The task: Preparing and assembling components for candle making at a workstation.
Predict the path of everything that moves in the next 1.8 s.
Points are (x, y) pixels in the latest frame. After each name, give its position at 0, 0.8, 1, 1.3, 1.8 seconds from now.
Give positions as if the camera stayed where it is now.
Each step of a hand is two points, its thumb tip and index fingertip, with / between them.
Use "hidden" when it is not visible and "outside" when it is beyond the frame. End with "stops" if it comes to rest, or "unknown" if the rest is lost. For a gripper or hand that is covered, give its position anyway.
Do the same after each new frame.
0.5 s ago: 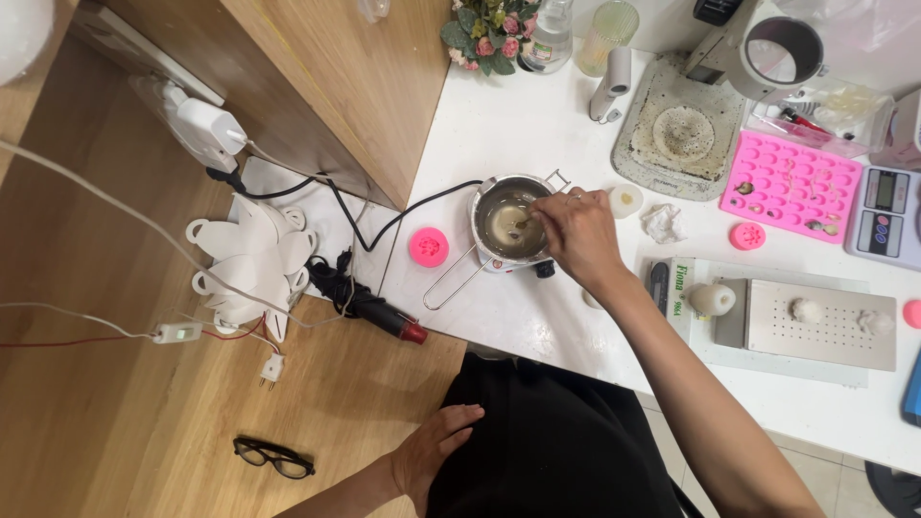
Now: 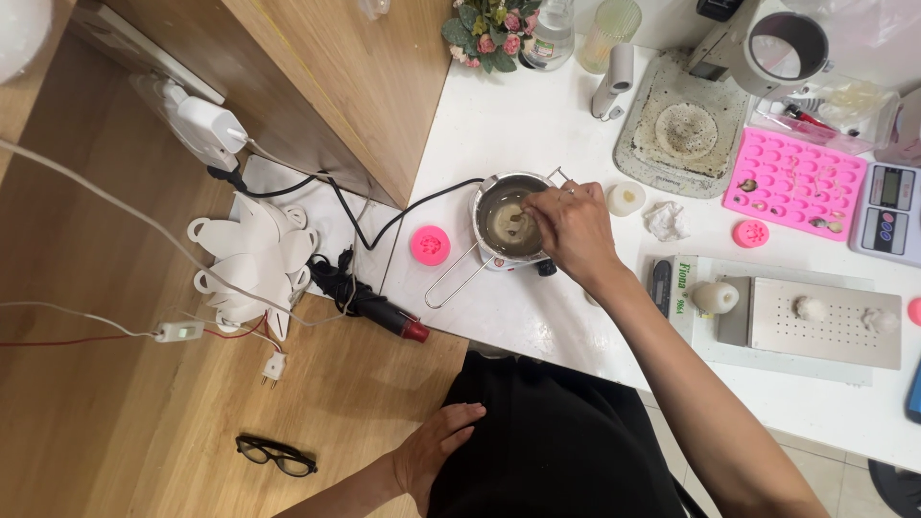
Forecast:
small gold stirring spoon: (525, 211) (530, 214) (543, 208) (548, 205) (534, 217)
right hand: (531, 212)/(529, 209) (538, 204)/(530, 200) (570, 182)/(566, 182) (576, 186)/(572, 186) (547, 213)/(543, 209)

